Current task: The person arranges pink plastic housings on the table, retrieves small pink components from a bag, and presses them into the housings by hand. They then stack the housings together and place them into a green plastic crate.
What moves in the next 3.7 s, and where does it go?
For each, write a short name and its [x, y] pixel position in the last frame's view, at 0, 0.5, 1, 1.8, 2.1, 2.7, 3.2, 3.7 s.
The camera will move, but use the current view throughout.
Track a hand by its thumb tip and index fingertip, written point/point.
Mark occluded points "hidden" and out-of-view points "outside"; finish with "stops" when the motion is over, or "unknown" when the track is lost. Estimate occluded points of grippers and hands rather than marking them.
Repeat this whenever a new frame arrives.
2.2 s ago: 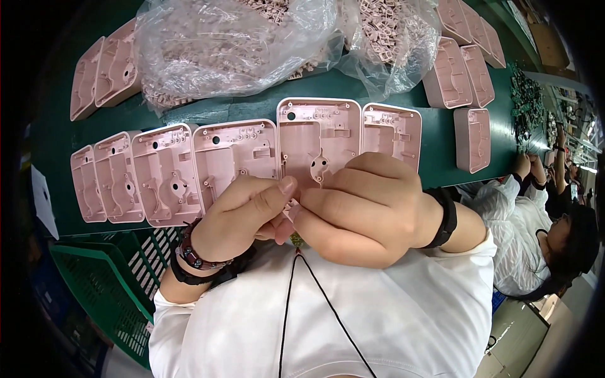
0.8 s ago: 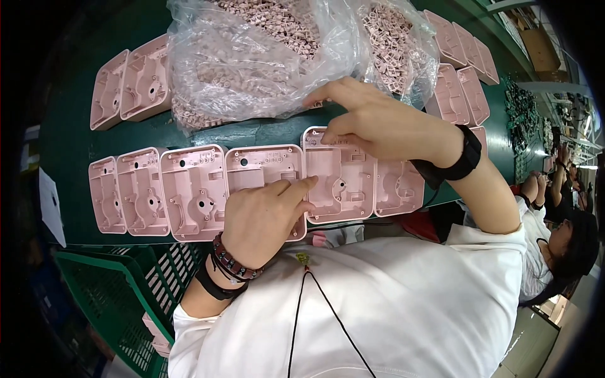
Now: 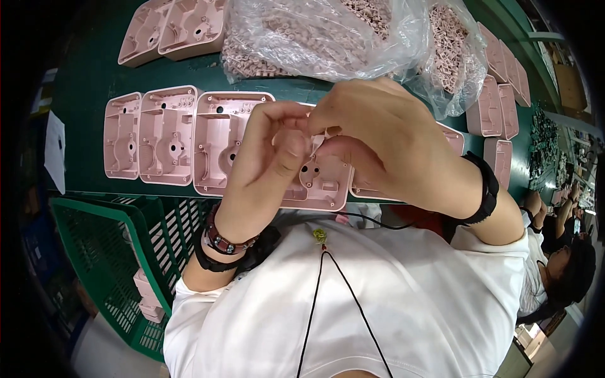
pink plastic housing: [122, 136] [122, 136] [122, 136] [122, 136] [122, 136] [122, 139] [150, 130] [217, 133]
pink plastic housing: [167, 135] [167, 135] [167, 135] [167, 135] [167, 135] [167, 135] [190, 131] [290, 135]
pink plastic housing: [230, 143] [230, 143] [230, 143] [230, 143] [230, 143] [230, 143] [258, 143] [362, 153]
pink plastic housing: [314, 163] [314, 163] [312, 159] [316, 161] [312, 160] [312, 160] [316, 158] [405, 170]
pink plastic housing: [380, 175] [380, 175] [380, 175] [380, 175] [380, 175] [380, 175] [404, 154] [464, 165]
pink plastic housing: [450, 143] [450, 143] [450, 143] [450, 143] [450, 143] [435, 167] [438, 166] [495, 166]
small pink plastic component: [315, 147] [295, 176] hidden hidden hidden hidden hidden hidden
left hand: [279, 122]/[296, 99] [304, 184]/[294, 171] [288, 172]/[273, 146] [282, 171]/[272, 145] [276, 178]/[268, 146] [107, 127]/[93, 141] [112, 133]/[109, 151] [158, 132]/[150, 150]
right hand: [328, 155]/[319, 137] [310, 183]/[303, 165] [328, 124]/[319, 111] [326, 127]/[304, 117] [447, 157]/[434, 120] [455, 192]/[463, 170] [452, 187]/[471, 165] [475, 179]/[491, 169]

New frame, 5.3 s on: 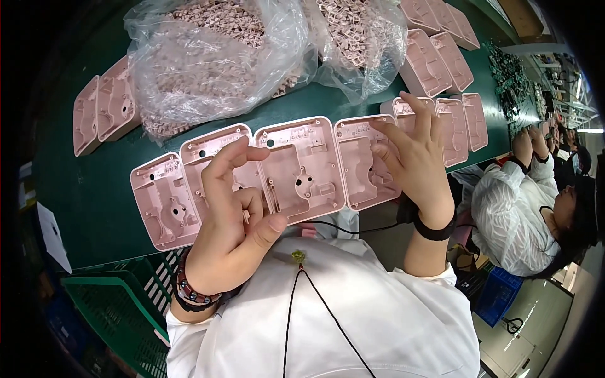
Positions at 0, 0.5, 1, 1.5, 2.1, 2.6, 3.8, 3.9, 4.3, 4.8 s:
small pink plastic component: [247, 216] [245, 215] [244, 213] [243, 212] [234, 226] [233, 229] [294, 219] [291, 219] hidden hidden
left hand: [282, 217]/[235, 135] [241, 211]/[254, 131] unknown
right hand: [382, 143]/[385, 121] [362, 172]/[363, 142] [376, 142]/[382, 120] [368, 150]/[371, 128] [378, 145]/[369, 121] [386, 143]/[374, 119] [304, 223]/[295, 214] [300, 222]/[288, 211] [293, 138]/[279, 129] [291, 139]/[281, 135]

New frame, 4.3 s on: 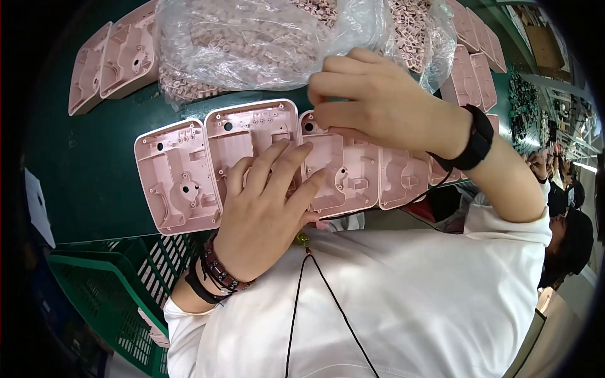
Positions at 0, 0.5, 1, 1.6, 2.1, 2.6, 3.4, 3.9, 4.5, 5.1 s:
small pink plastic component: hidden hidden hidden hidden hidden hidden [275, 241] [291, 209] [253, 215] hidden
left hand: [306, 214]/[316, 177] [305, 218]/[314, 175] [306, 217]/[313, 174] [310, 223]/[318, 188] [252, 215]/[251, 205] [225, 207]/[223, 201] [291, 255]/[278, 224] [262, 210]/[256, 194] [258, 229]/[265, 220] [233, 210]/[217, 181]
right hand: [340, 127]/[328, 115] [331, 126]/[321, 120] [429, 29]/[423, 21] [395, 45]/[392, 34] [403, 35]/[400, 23] [411, 25]/[415, 20] [293, 249]/[273, 248] [303, 214]/[269, 150] [281, 219]/[257, 213] [256, 116]/[238, 109]

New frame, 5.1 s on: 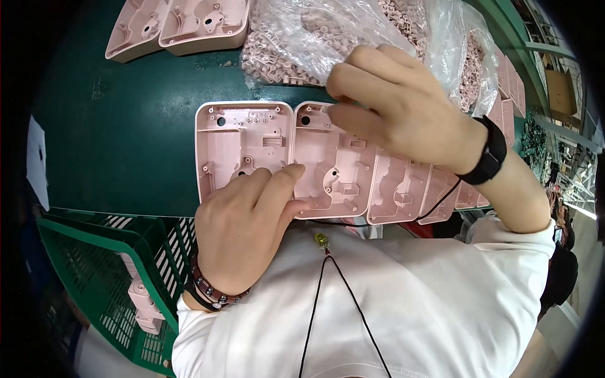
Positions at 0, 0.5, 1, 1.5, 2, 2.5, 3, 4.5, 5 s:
pink plastic housing: [244, 153] [244, 153] [244, 153] [244, 153] [244, 153] [244, 153] [252, 166] [318, 177] [318, 177]
pink plastic housing: [467, 194] [467, 194] [467, 194] [467, 194] hidden hidden hidden [463, 170] [470, 172]
small pink plastic component: hidden hidden [244, 205] [257, 214] [238, 221] hidden hidden hidden hidden
left hand: [299, 205]/[291, 173] [293, 205]/[290, 162] [220, 309]/[226, 118] [211, 267]/[257, 166] [222, 217]/[251, 204] [172, 230]/[222, 217] [227, 202]/[210, 170] [179, 142]/[169, 126] [179, 124]/[156, 118]
right hand: [354, 120]/[344, 109] [316, 113]/[293, 101] [304, 193]/[294, 178] [272, 220]/[281, 204] [242, 210]/[252, 206] [237, 216]/[230, 217] [231, 122]/[231, 118] [461, 192]/[477, 184] [462, 183]/[484, 179]

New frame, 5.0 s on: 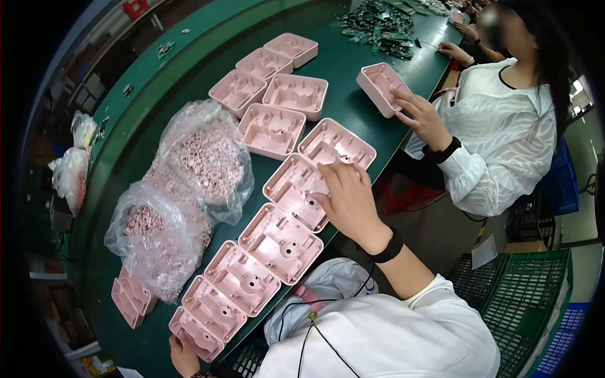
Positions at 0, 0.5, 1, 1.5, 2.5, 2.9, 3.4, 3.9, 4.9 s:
pink plastic housing: [196, 334] [196, 334] [196, 334] [196, 334] [196, 334] [196, 334] [196, 334] [196, 334] [219, 307]
pink plastic housing: [215, 308] [215, 308] [215, 308] [215, 308] [215, 308] [215, 308] [215, 308] [215, 308] [246, 276]
pink plastic housing: [242, 278] [242, 278] [242, 278] [242, 278] [242, 278] [242, 278] [242, 278] [242, 278] [281, 241]
pink plastic housing: [281, 244] [281, 244] [281, 244] [281, 244] [281, 244] [281, 244] [281, 244] [281, 244] [316, 207]
pink plastic housing: [299, 192] [307, 185] [318, 174] [345, 155] [332, 71] [321, 76] stops
pink plastic housing: [337, 148] [345, 146] [354, 136] [370, 117] [350, 49] [339, 54] stops
left hand: [179, 332]/[173, 335] [184, 339]/[184, 334] [194, 331]/[189, 326] [198, 324]/[198, 325] [206, 325]/[201, 330] [202, 327]/[201, 331] [207, 328]/[202, 327] [208, 326]/[199, 323] [214, 322]/[206, 315]
right hand: [321, 194]/[325, 165] [318, 202]/[321, 170] [338, 165]/[334, 142] [362, 139]/[355, 127] [347, 60]/[337, 51] [335, 63]/[325, 58] [287, 102]/[283, 84] [288, 164]/[272, 147] [354, 208]/[353, 180]

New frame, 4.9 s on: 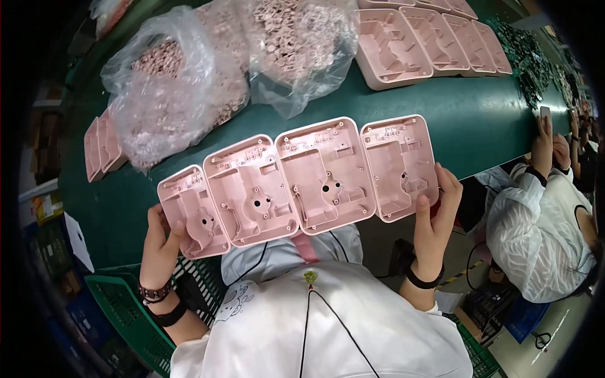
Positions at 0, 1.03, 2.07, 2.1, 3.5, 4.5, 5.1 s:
pink plastic housing: [193, 213] [356, 144] [404, 129] stops
pink plastic housing: [251, 191] [420, 125] [452, 116] stops
pink plastic housing: [325, 176] [470, 119] [488, 111] [488, 111] [488, 111] [506, 59] [471, 48]
pink plastic housing: [400, 168] [500, 104] [508, 104] [508, 104] [508, 104] [538, 69] [492, 47]
pink plastic housing: [94, 150] [94, 150] [94, 150] [94, 150] [151, 226] [220, 181] [215, 171]
pink plastic housing: [111, 141] [111, 141] [111, 141] [111, 141] [199, 230] [294, 205] [294, 194]
left hand: [178, 221]/[172, 207] [329, 180]/[319, 133] [56, 160]/[56, 155] [55, 159]/[52, 158] [170, 220]/[160, 212] [263, 199]/[240, 188] [259, 205]/[238, 190]
right hand: [419, 194]/[437, 165] [491, 120]/[500, 116] outside outside [414, 144]/[414, 129] [521, 61]/[525, 61] [477, 50]/[482, 46]

